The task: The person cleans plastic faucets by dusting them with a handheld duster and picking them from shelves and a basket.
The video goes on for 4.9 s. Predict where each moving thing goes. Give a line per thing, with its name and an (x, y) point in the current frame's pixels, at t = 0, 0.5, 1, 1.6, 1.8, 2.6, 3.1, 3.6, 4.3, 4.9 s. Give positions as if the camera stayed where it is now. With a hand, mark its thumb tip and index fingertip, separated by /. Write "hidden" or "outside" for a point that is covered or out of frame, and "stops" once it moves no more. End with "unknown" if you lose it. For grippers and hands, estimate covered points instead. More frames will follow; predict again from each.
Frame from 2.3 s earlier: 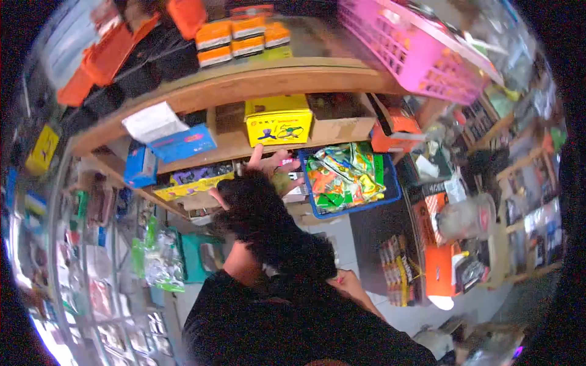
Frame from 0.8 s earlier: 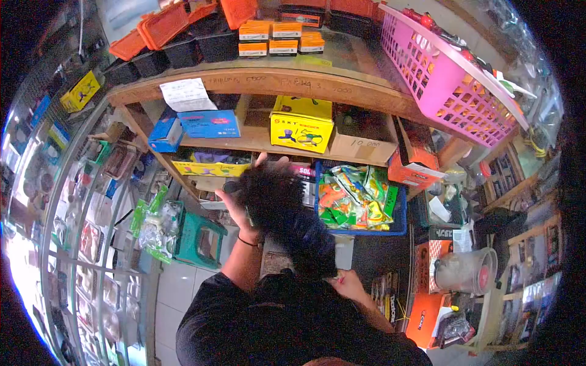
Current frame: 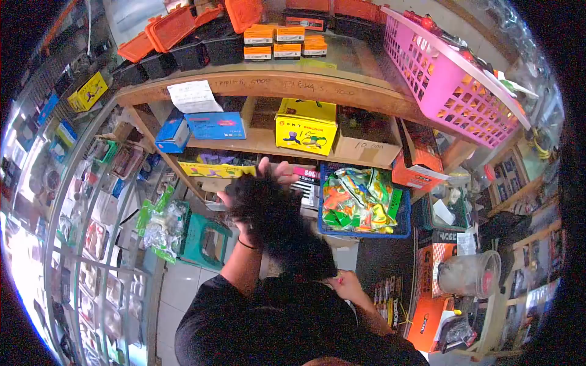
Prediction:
black feather duster with pink handle: (286, 231) (315, 168) (311, 111) (314, 131) stops
green plastic faucet with black handle: (253, 208) (263, 220) (264, 263) (303, 234) (353, 237) (379, 232) (377, 165) (364, 160) hidden hidden
brown cardboard box marked 10.000: (367, 140) (367, 140) (367, 140) (367, 140) (367, 140) (370, 154) (361, 175) (358, 172) (369, 156) (366, 140)
left hand: (218, 188)/(263, 161) (235, 206)/(273, 197) (252, 250)/(271, 256) (291, 220)/(309, 226) (354, 220)/(357, 226) (357, 183)/(354, 175) (350, 204)/(349, 199) (350, 201)/(350, 197) (365, 198)/(374, 172) (300, 289)/(298, 285)
right hand: (328, 279)/(336, 283) (323, 243)/(325, 248) (308, 117)/(320, 102) (307, 248)/(323, 207) (343, 241)/(371, 215) (366, 242)/(395, 217) (383, 171)/(386, 149) (369, 171)/(366, 163) (362, 194)/(372, 185) (366, 193)/(372, 188)

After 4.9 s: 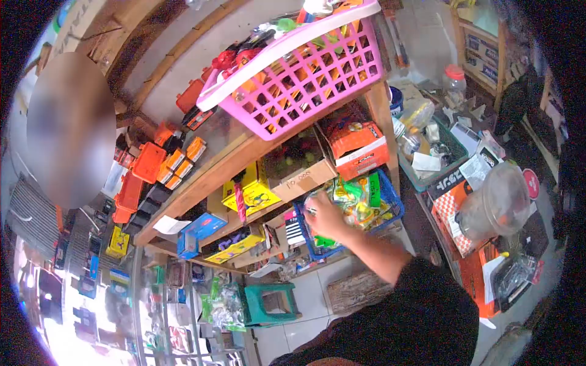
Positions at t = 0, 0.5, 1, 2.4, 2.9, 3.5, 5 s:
red plastic faucet with black handle: hidden hidden hidden (198, 21) (223, 43) (215, 44) (142, 171)
left hand: (344, 307)/(343, 304) (323, 337)/(329, 332) (307, 358)/(311, 353) (187, 49)/(194, 41) (226, 55)/(227, 37) (216, 53)/(215, 37) (138, 185)/(170, 176)
right hand: (309, 216)/(312, 208) (425, 307)/(430, 303) (395, 300)/(403, 297) (189, 42)/(189, 35) (216, 65)/(224, 47) (247, 11)/(255, 2) (162, 187)/(162, 169)

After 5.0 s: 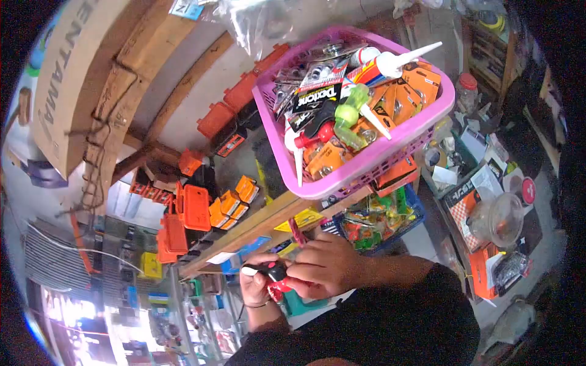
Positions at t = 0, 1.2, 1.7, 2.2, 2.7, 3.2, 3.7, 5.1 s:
black feather duster with pink handle: (297, 232) (323, 247) (389, 259) (369, 275) (375, 270) (351, 269) (319, 239) (328, 210)
red plastic faucet with black handle: (275, 279) (311, 317) (330, 285) (327, 286) (324, 286) (323, 272) (274, 227) hidden
left hand: (259, 281)/(273, 256) (295, 315)/(310, 307) (302, 284)/(324, 268) (316, 274)/(335, 258) (311, 282)/(331, 265) (285, 269)/(310, 257) (225, 225)/(264, 214) (231, 211)/(263, 198)
right hand: (294, 283)/(294, 272) (334, 279)/(339, 283) (398, 309)/(402, 313) (408, 299)/(413, 304) (417, 288)/(421, 293) (394, 288)/(399, 292) (363, 271)/(369, 275) (352, 258)/(357, 265)

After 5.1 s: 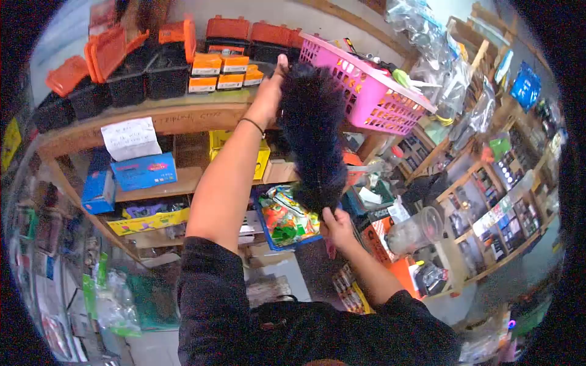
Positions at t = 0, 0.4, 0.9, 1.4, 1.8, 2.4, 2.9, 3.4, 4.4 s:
black feather duster with pink handle: (315, 146) (294, 158) (299, 150) (313, 149) (290, 150) (302, 145) (298, 140) (288, 143) (297, 142)
red plastic faucet with black handle: hidden (315, 94) (298, 96) (282, 98) (308, 95) hidden hidden hidden (263, 102)
left hand: (274, 53)/(303, 76) (285, 52)/(311, 74) (281, 49)/(305, 74) (280, 50)/(296, 73) (273, 51)/(298, 72) (277, 50)/(287, 67) (254, 65)/(275, 78) (262, 68)/(269, 75) (265, 55)/(286, 67)
right hand: (323, 210)/(324, 223) (325, 215)/(325, 227) (308, 222)/(305, 230) (316, 212)/(313, 226) (314, 210)/(312, 220) (316, 203)/(313, 216) (314, 203)/(313, 219) (313, 203)/(312, 219) (322, 206)/(321, 219)

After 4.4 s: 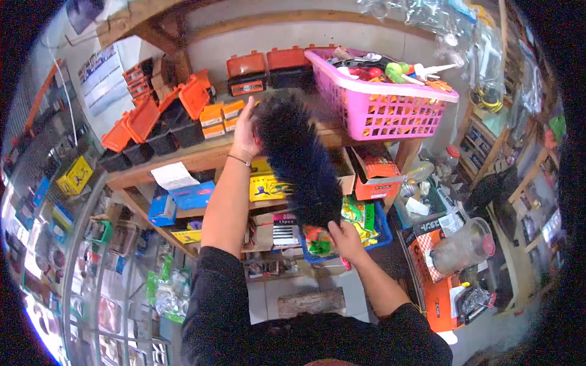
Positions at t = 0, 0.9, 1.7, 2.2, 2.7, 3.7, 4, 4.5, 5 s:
black feather duster with pink handle: (302, 165) (339, 161) (329, 162) (315, 170) (317, 167) (321, 226) (304, 245) (312, 235) (349, 233)
red plastic faucet with black handle: (257, 137) (281, 124) (275, 125) (266, 133) (267, 133) (268, 201) (258, 211) (260, 210) (313, 215)
left hand: (248, 98)/(271, 101) (247, 99)/(291, 100) (235, 101)/(288, 102) (244, 94)/(292, 104) (241, 96)/(290, 103) (231, 186)/(277, 178) (235, 194)/(272, 186) (238, 194)/(271, 186) (323, 212)/(314, 194)
right hand: (329, 224)/(331, 236) (338, 221)/(338, 237) (332, 221)/(334, 238) (328, 227)/(331, 240) (326, 227)/(327, 240) (333, 275)/(336, 287) (329, 281)/(334, 292) (333, 281)/(337, 292) (369, 281)/(377, 292)

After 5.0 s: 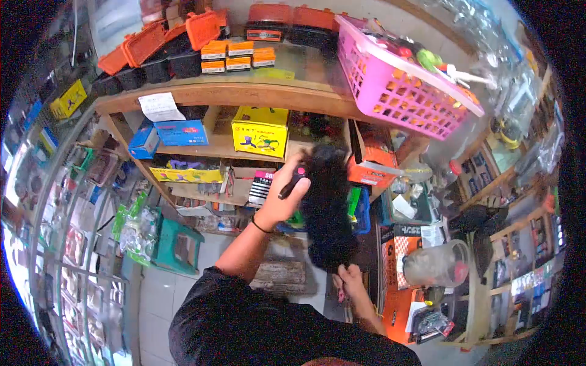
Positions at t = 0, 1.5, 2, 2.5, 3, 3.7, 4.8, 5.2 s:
black feather duster with pink handle: (328, 210) (320, 241) (346, 231) (337, 237) (306, 246) (297, 248) (289, 234) (347, 213)
red plastic faucet with black handle: (295, 179) (287, 219) (307, 235) (288, 249) (265, 261) (242, 258) (292, 266) (305, 267)
left hand: (306, 179)/(302, 156) (260, 205)/(322, 190) (311, 279)/(339, 197) (306, 270)/(342, 211) (217, 224)/(291, 200) (190, 240)/(252, 224) (297, 271)/(315, 265) (292, 263)/(301, 262)
right hand: (336, 268)/(340, 282) (339, 295)/(341, 305) (348, 291)/(347, 291) (352, 296)/(359, 302) (330, 305)/(330, 306) (320, 309)/(324, 310) (301, 297)/(312, 281) (325, 278)/(323, 280)

